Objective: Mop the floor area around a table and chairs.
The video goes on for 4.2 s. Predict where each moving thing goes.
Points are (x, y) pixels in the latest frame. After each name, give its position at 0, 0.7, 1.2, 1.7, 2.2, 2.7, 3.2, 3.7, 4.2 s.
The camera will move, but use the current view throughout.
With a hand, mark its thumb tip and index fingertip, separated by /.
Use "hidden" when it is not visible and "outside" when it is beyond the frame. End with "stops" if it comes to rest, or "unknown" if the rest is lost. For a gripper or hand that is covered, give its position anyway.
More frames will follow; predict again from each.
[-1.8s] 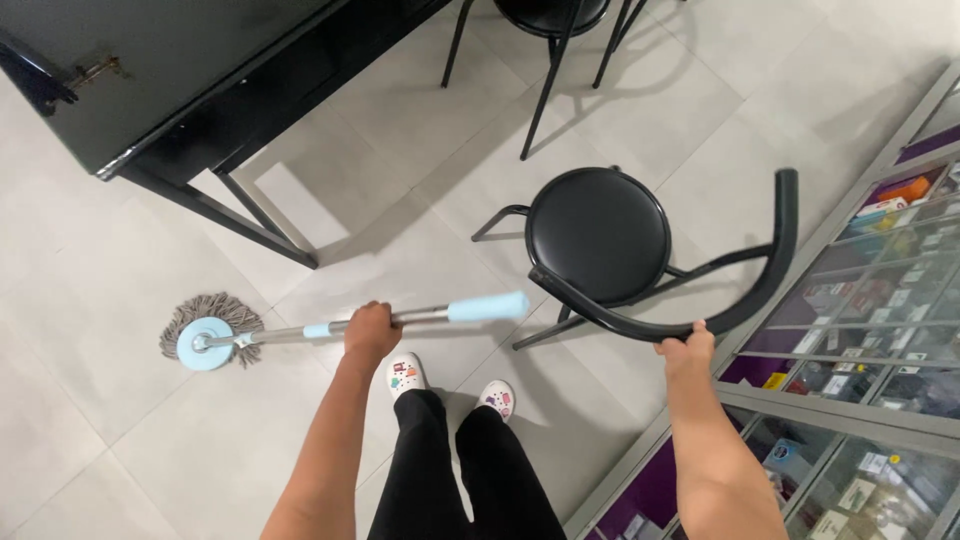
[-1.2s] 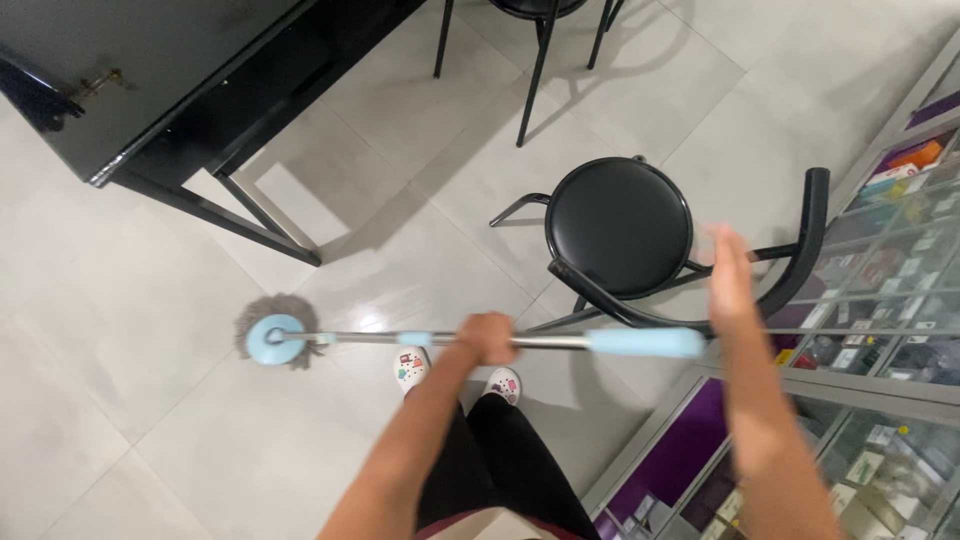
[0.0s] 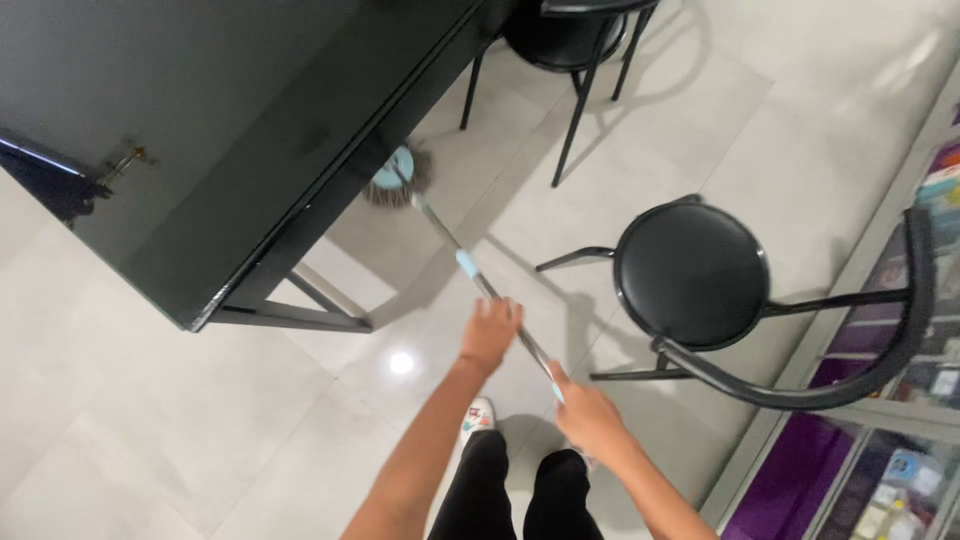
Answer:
spin mop with light blue and steel handle: (466, 264) (517, 289) (558, 320) (461, 159) (492, 234) (520, 348) (503, 248) (556, 378) (461, 333)
left hand: (503, 333)/(516, 307) (599, 400)/(599, 360) (618, 432)/(630, 396) (457, 320)/(454, 284) (512, 379)/(512, 331) (536, 476)/(560, 429) (468, 408)/(478, 358) (655, 513)/(649, 491) (518, 419)/(534, 383)
right hand: (564, 407)/(555, 359) (618, 434)/(624, 420) (662, 489)/(653, 444) (477, 257)/(490, 235) (549, 353)/(555, 326) outside/(591, 510) (524, 373)/(541, 371) outside (576, 478)/(584, 449)

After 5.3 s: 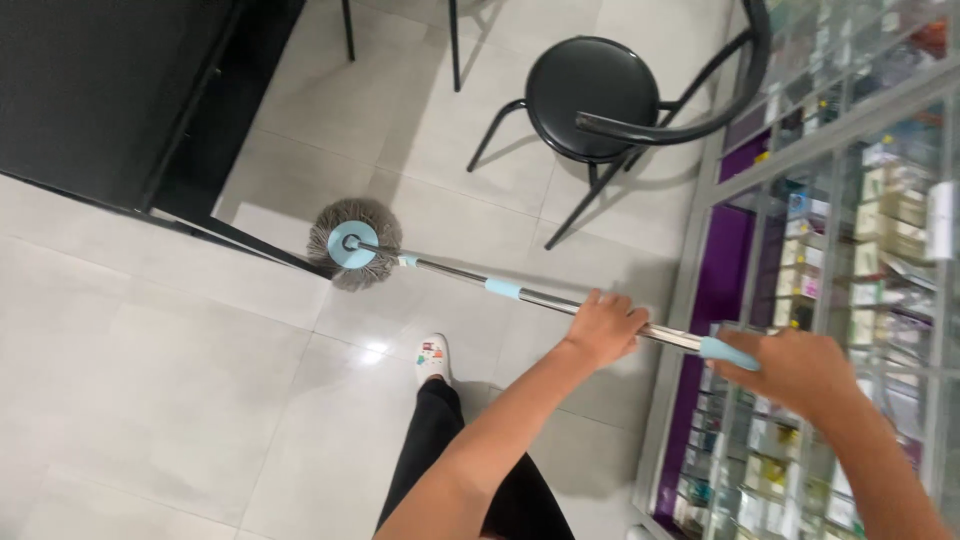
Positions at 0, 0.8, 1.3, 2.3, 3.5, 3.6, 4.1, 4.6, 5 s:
spin mop with light blue and steel handle: (502, 288) (385, 261) (479, 296) (421, 263) (359, 213) (363, 208) (437, 443) outside (394, 312)
left hand: (631, 339)/(637, 321) (503, 301)/(488, 268) (605, 376)/(605, 348) (508, 343)/(510, 299) (278, 397)/(289, 356) (284, 398)/(295, 357) outside outside (377, 441)/(398, 408)
right hand: (712, 372)/(720, 337) (533, 321)/(543, 302) (658, 418)/(677, 389) (551, 361)/(567, 361) (365, 309)/(377, 303) (371, 304)/(380, 306) outside outside (417, 450)/(434, 428)

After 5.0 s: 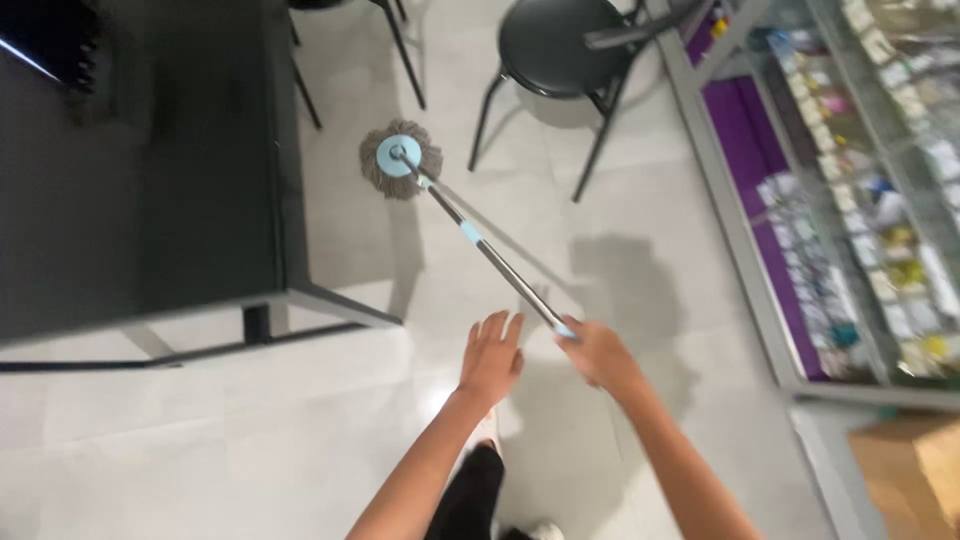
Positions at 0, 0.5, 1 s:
spin mop with light blue and steel handle: (471, 233) (437, 183) (602, 354)
left hand: (517, 356)/(519, 315) (483, 356)/(477, 320) (715, 456)/(697, 403)
right hand: (557, 336)/(559, 317) (498, 263)/(508, 254) (776, 518)/(769, 485)

